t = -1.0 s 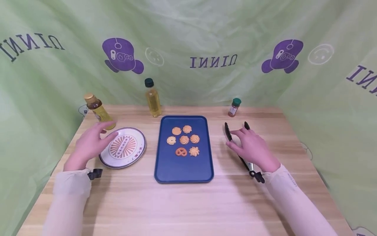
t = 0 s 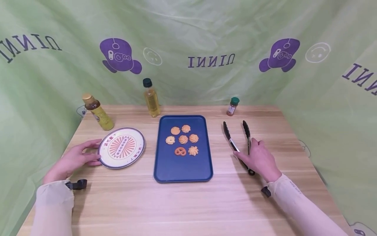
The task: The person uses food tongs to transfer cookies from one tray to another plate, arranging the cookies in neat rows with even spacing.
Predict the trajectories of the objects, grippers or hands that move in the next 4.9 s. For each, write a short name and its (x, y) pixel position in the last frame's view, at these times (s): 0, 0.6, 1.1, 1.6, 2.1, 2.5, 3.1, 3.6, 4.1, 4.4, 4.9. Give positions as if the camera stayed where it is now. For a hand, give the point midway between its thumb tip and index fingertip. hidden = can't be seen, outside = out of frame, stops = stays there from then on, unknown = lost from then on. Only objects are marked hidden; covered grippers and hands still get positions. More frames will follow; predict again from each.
black and steel food tongs: (242, 145) (241, 144) (243, 144) (245, 140) (222, 133) (204, 130) (195, 133) (194, 132) stops
right hand: (245, 148) (243, 150) (247, 154) (252, 144) (229, 138) (213, 135) (203, 135) (200, 135) stops

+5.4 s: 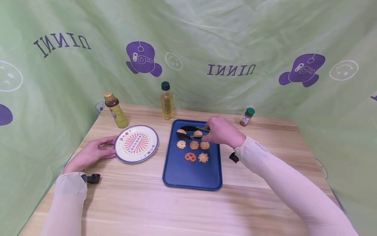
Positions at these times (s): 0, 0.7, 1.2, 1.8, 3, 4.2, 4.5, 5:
black and steel food tongs: (199, 134) (154, 133) (145, 135) (143, 137) (174, 132) (217, 139) stops
flat round cookie: (181, 132) (137, 133) (130, 134) stops
right hand: (205, 140) (162, 138) (151, 141) (152, 142) (182, 138) (225, 145) stops

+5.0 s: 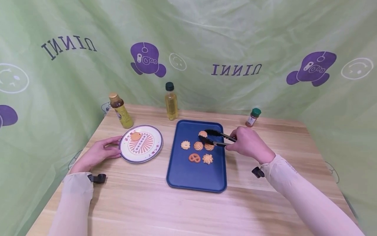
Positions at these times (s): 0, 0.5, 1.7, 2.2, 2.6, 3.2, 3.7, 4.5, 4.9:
black and steel food tongs: (222, 140) (221, 140) (175, 137) (163, 138) (163, 138) (161, 139) (162, 140) (175, 143) (190, 144)
ridged swirl cookie: (203, 134) (203, 134) (156, 132) (146, 134) stops
right hand: (230, 146) (230, 147) (182, 143) (170, 145) (169, 147) (169, 147) (169, 148) (183, 150) (199, 151)

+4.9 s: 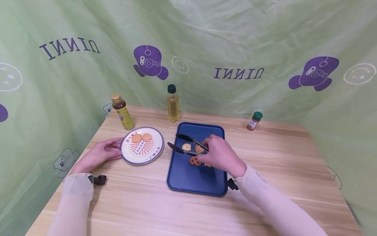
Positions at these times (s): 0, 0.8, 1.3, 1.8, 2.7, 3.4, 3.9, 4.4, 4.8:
black and steel food tongs: (191, 147) (204, 154) (205, 153) (205, 153) (200, 150) (162, 150) (148, 150) (146, 149) (146, 148)
pale flower-shaped cookie: (187, 147) (187, 147) (186, 148) (186, 147) (182, 145) (146, 146) (132, 145) stops
right hand: (201, 154) (213, 158) (214, 159) (214, 158) (209, 155) (173, 155) (159, 155) (155, 154) (154, 155)

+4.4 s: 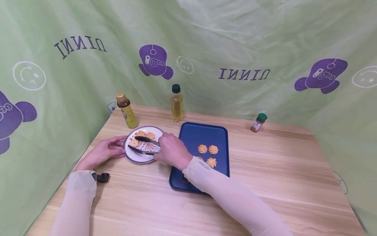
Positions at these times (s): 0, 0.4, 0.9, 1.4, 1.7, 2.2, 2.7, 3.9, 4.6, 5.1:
black and steel food tongs: (150, 147) (149, 147) (151, 146) (164, 147) (177, 153) (204, 159) (219, 160) (220, 160) stops
right hand: (158, 153) (157, 154) (160, 153) (174, 154) (187, 160) (216, 167) (230, 168) stops

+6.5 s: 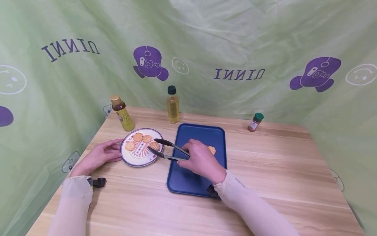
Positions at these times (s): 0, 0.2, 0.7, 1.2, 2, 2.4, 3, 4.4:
black and steel food tongs: (171, 152) (165, 151) (155, 151) (154, 152) (154, 152) (156, 154) (177, 158) (230, 161)
golden rosette swirl cookie: (154, 146) (149, 146) (140, 146) stops
right hand: (180, 158) (174, 156) (165, 157) (164, 158) (164, 158) (167, 160) (188, 165) (241, 168)

